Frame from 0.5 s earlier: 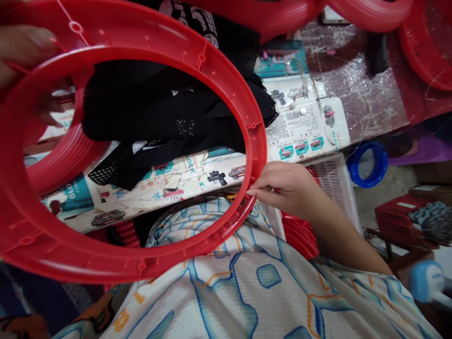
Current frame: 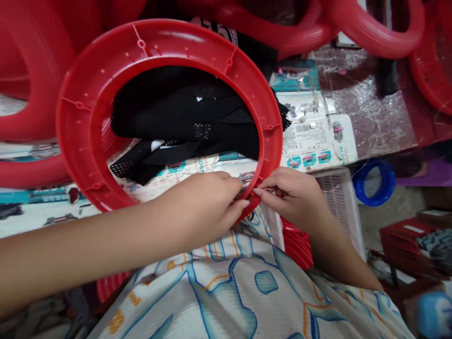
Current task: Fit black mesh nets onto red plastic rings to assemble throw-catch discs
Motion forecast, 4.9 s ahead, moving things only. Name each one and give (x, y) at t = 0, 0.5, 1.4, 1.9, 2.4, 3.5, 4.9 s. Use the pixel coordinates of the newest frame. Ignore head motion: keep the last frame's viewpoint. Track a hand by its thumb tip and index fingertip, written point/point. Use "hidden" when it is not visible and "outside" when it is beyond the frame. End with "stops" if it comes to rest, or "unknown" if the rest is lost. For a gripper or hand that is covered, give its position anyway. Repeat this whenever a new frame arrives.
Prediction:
red plastic ring with pegs: (171, 124) (178, 143) (176, 142) (181, 138) (102, 164) outside outside
left hand: (243, 198)/(233, 201) (265, 189)/(255, 188) (267, 180)/(256, 184) unknown
right hand: (256, 186)/(258, 190) (267, 184)/(268, 186) (272, 165)/(273, 165) (273, 156)/(274, 158) (268, 162)/(267, 164) (225, 152)/(229, 165) (205, 124)/(186, 121)

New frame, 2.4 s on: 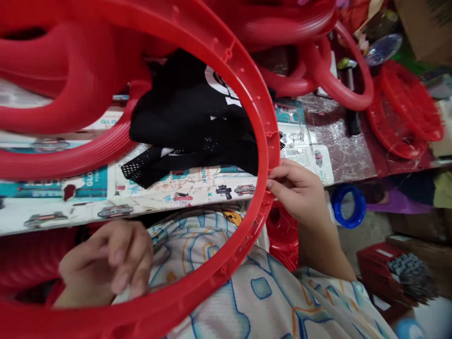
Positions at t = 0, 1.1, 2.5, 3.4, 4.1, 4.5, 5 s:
red plastic ring with pegs: (117, 165) (42, 91) (26, 104) (42, 103) (52, 106) (76, 109) (78, 119)
left hand: (119, 235)/(135, 254) (229, 182)/(231, 159) (217, 148)/(221, 133) (221, 148)/(226, 137) (218, 158)/(219, 133) (222, 168)/(228, 151) (233, 153)/(227, 154)
right hand: (264, 178)/(263, 179) (233, 166)/(233, 178) (217, 142)/(205, 138) (211, 136)/(207, 127) (223, 144)/(202, 145) (220, 140)/(211, 151) (223, 139)/(221, 149)

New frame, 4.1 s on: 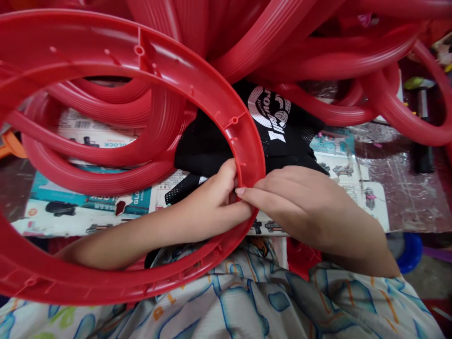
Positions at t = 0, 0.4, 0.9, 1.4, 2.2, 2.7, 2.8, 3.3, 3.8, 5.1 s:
red plastic ring with pegs: (119, 160) (136, 161) (136, 171) (132, 184) (134, 170) (131, 169) (130, 170) (125, 165) (134, 158) (138, 148)
left hand: (250, 201)/(254, 174) (253, 210)/(260, 191) (270, 204)/(261, 199) (260, 204)/(254, 186) (259, 218)/(262, 196) (256, 231)/(263, 203) (256, 231)/(264, 201) (260, 229)/(270, 212) (258, 238)/(265, 233) (248, 236)/(253, 230)
right hand: (262, 200)/(238, 190) (262, 201)/(247, 199) (263, 193)/(256, 195) (267, 203)/(258, 203) (262, 197)/(280, 211) (254, 211)/(260, 220) (255, 212)/(260, 220) (267, 208)/(265, 219) (264, 226)/(274, 242) (262, 227)/(274, 238)

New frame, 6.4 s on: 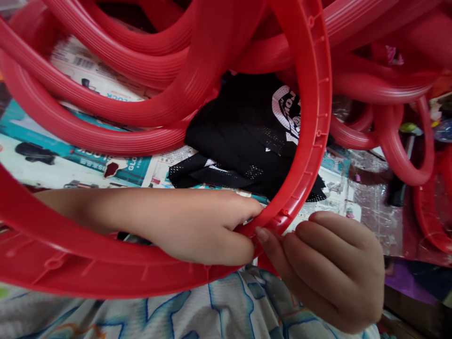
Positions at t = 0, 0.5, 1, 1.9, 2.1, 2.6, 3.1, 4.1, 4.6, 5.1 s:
red plastic ring with pegs: (150, 108) (167, 107) (176, 112) (175, 119) (175, 118) (173, 118) (184, 108) (173, 106) (164, 100) (155, 92)
left hand: (251, 240)/(259, 251) (250, 246)/(263, 258) (238, 260)/(253, 265) (247, 265)/(239, 263) (245, 263)/(236, 262) (251, 263)/(242, 262) (232, 262)/(241, 260) (228, 258)/(244, 261) (240, 246)/(261, 248) (249, 232)/(263, 230)
right hand: (264, 229)/(273, 247) (275, 252)/(286, 263) (263, 240)/(283, 270) (261, 256)/(270, 272) (262, 254)/(272, 271) (265, 243)/(278, 274) (255, 261)/(262, 255) (283, 230)/(281, 233) (290, 221)/(284, 218) (277, 202)/(280, 204)

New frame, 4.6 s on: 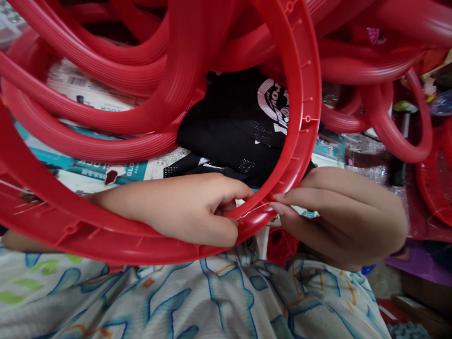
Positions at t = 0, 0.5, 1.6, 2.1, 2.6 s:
red plastic ring with pegs: (147, 102) (139, 95) (135, 95) (144, 95) (146, 91)
left hand: (236, 233)/(256, 234) (244, 220)/(259, 218) (255, 201)/(252, 211) (254, 194)/(277, 201) (243, 208)/(271, 205)
right hand: (279, 203)/(275, 202) (267, 188)/(271, 190) (272, 175)/(273, 180) (273, 175)/(278, 183) (273, 176)/(279, 183)

